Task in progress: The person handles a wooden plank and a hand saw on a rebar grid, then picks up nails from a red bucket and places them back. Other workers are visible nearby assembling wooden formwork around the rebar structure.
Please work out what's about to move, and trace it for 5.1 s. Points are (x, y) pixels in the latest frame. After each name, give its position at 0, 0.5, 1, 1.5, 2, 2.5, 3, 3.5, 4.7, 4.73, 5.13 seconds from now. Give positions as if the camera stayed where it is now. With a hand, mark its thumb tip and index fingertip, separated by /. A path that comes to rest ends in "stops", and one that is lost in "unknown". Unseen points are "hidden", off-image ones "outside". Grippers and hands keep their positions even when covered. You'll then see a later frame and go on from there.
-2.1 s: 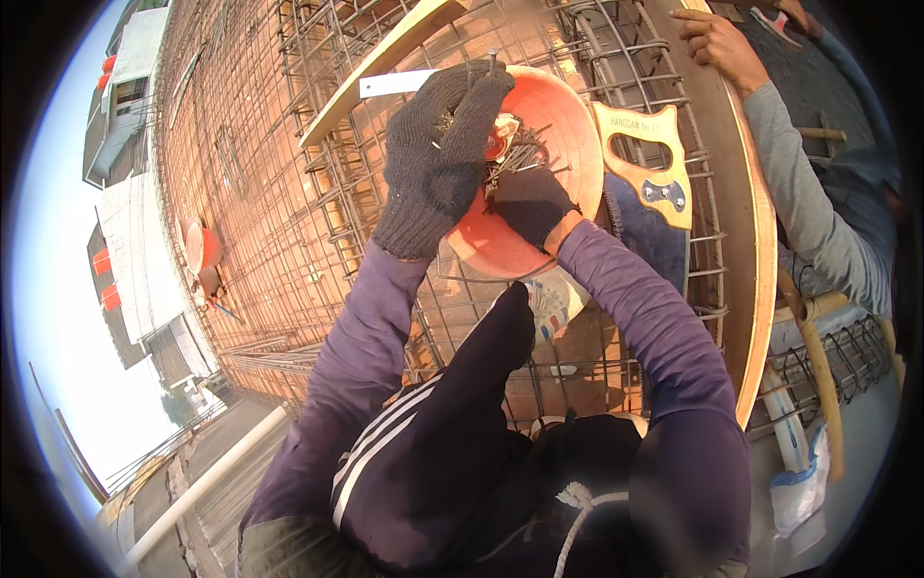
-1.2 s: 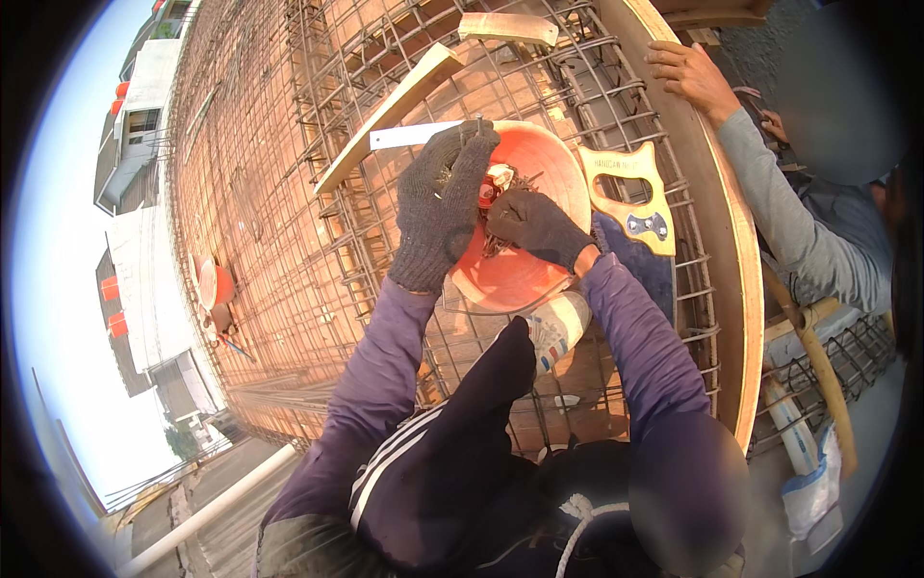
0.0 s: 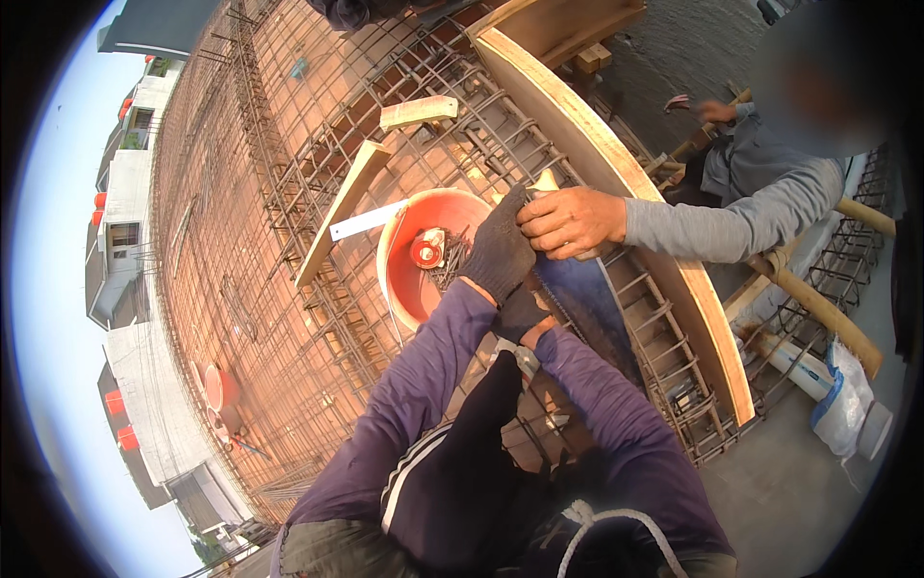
left hand: (522, 212)/(534, 197) (511, 192)/(518, 172) (431, 235)/(437, 221) (379, 227)/(384, 222) (382, 227)/(389, 221) (383, 228)/(393, 225) (386, 232)/(390, 220) (343, 212)/(351, 206) (379, 267)/(381, 271) (377, 265)/(380, 269) (361, 260)/(367, 257)
right hand: (471, 309)/(473, 282) (484, 293)/(480, 274) (446, 234)/(444, 242) (467, 283)/(466, 283) (463, 254)/(456, 248) (466, 281)/(469, 281) (474, 252)/(474, 242) (499, 304)/(505, 322) (477, 213)/(483, 189) (475, 211)/(483, 186) (437, 264)/(434, 252)

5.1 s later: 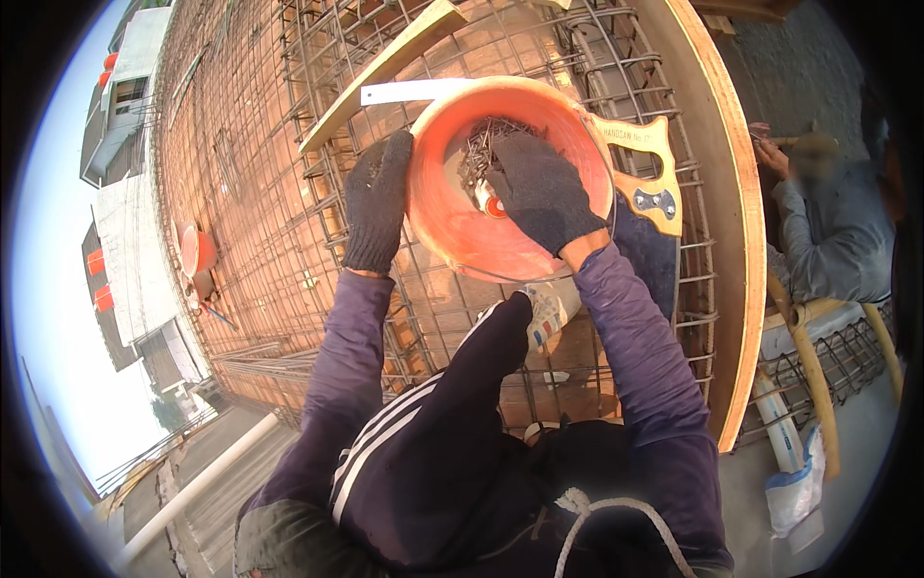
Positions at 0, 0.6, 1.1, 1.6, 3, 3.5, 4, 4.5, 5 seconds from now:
small bunch of long steel nails: hidden hidden hidden (451, 170) (454, 185) (376, 164) (380, 166) stops
left hand: (399, 139)/(406, 137) (405, 149)/(413, 146) (404, 151)/(425, 142) (430, 139)/(443, 127) (466, 194)/(461, 162) (361, 144)/(379, 141) stops
right hand: (496, 170)/(495, 154) (513, 139)/(515, 133) (528, 131)/(522, 134) (524, 169)/(514, 163) (539, 221)/(539, 206) (497, 147)/(501, 142) (547, 198)/(548, 183) (506, 208)/(501, 197) (492, 216)/(491, 205)

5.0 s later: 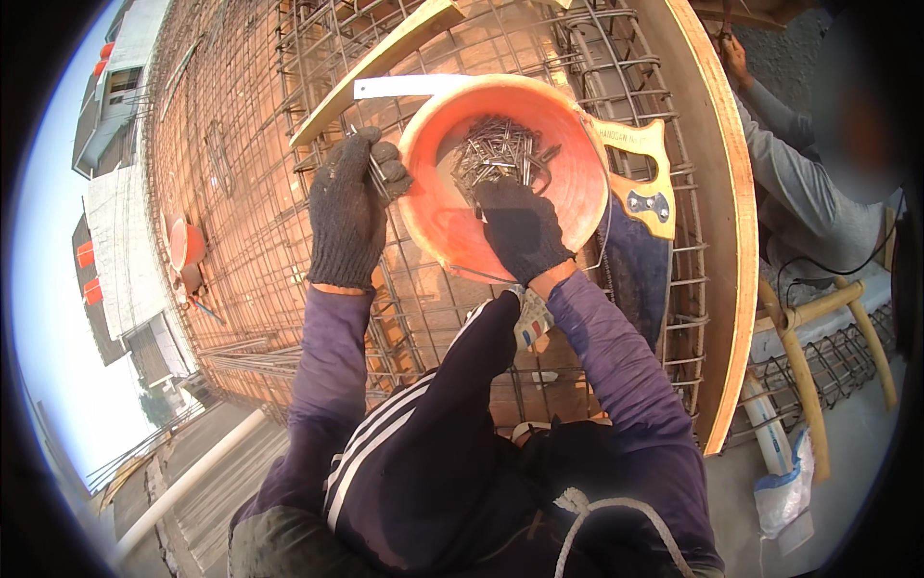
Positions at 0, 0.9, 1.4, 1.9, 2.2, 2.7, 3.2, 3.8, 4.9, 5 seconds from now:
small bunch of long steel nails: (374, 168) (379, 169) (379, 167) (378, 168) (378, 167) (378, 168) (379, 167) (379, 169) (421, 171) (443, 175)
left hand: (359, 137)/(377, 134) (360, 138)/(381, 135) (362, 136)/(381, 134) (358, 137)/(383, 133) (359, 137)/(381, 133) (364, 137)/(385, 135) (362, 138)/(383, 134) (361, 136)/(380, 134) (401, 145)/(425, 143) (426, 148)/(447, 146)
right hand: (484, 214)/(483, 203) (542, 190)/(546, 176) (508, 186)/(499, 170) (537, 198)/(537, 180) (529, 191)/(530, 177) (527, 199)/(530, 182) (483, 174)/(481, 165) (528, 188)/(523, 172) (512, 166)/(503, 172) (519, 166)/(510, 172)

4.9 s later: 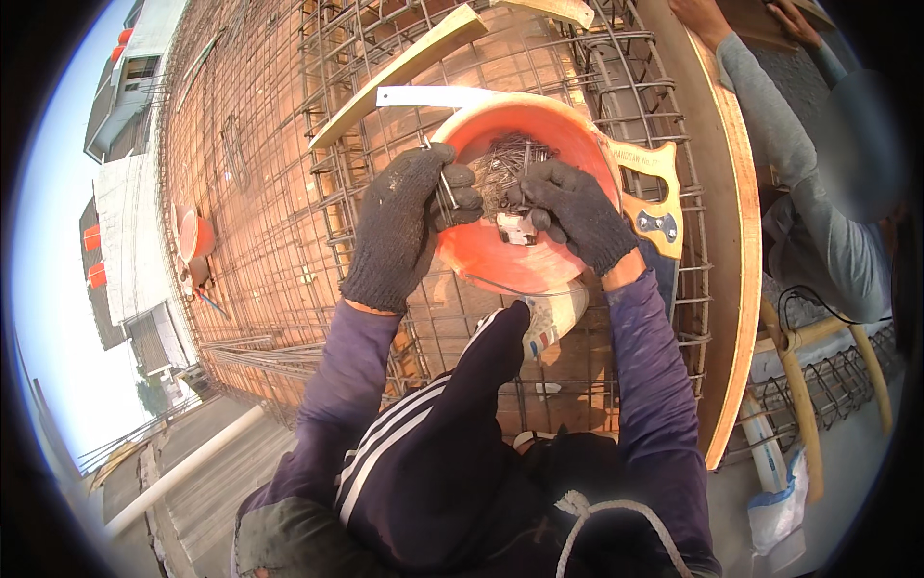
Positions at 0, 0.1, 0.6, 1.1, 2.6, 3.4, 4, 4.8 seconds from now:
small bunch of long steel nails: (443, 182) (465, 188) (525, 223) (549, 230) (542, 251) (542, 242) (552, 244) hidden
left hand: (426, 156)/(448, 155) (450, 160)/(470, 159) (534, 234)/(543, 188) (557, 240)/(569, 208) (553, 252)/(565, 237) (535, 213)/(549, 211) (557, 220)/(569, 214) (716, 304)/(743, 263)
right hand: (529, 182)/(520, 186) (536, 182)/(527, 187) (539, 220)/(538, 212) (568, 226)/(561, 235) (551, 253)/(556, 248) (586, 260)/(577, 250) (700, 353)/(709, 336) (705, 383)/(723, 390)

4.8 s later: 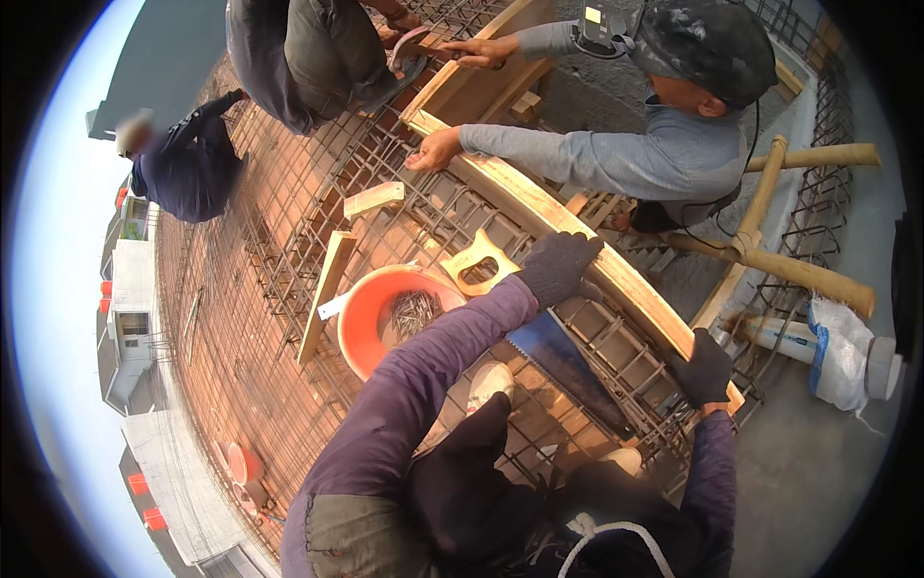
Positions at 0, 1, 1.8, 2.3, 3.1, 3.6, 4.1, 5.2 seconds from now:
long wooden formwork plank: (575, 238) (587, 252) (592, 253) (591, 248) (582, 246) (576, 243) (576, 241) (609, 270)
small bunch of long steel nails: hidden hidden hidden (584, 265) (535, 325) (509, 396) (515, 396) hidden
left hand: (597, 295)/(593, 250) (594, 268)/(602, 236) (612, 291)/(613, 241) (601, 270)/(591, 246) (539, 297)/(550, 309) (521, 378)/(529, 384) (518, 380)/(527, 382) (593, 277)/(589, 223)

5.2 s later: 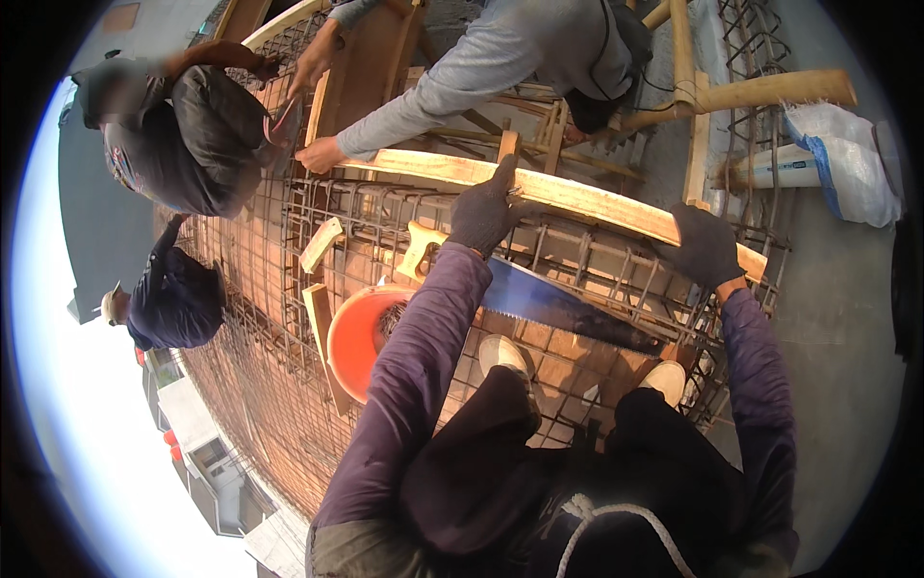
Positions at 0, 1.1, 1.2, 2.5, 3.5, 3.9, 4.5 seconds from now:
long wooden formwork plank: (552, 192) (533, 193) (532, 193) (485, 148) (485, 145) (490, 143) (510, 159)
left hand: (539, 208)/(508, 158) (543, 209)/(511, 170) (543, 209)/(510, 170) (559, 312)/(561, 292) (478, 326)/(505, 330) (445, 323)/(461, 321) (382, 331)/(384, 322)
right hand: (660, 243)/(676, 217) (668, 254)/(679, 210) (674, 257)/(684, 210) (706, 239)/(726, 211) (707, 236)/(724, 203) (713, 235)/(728, 197) (707, 247)/(725, 222)

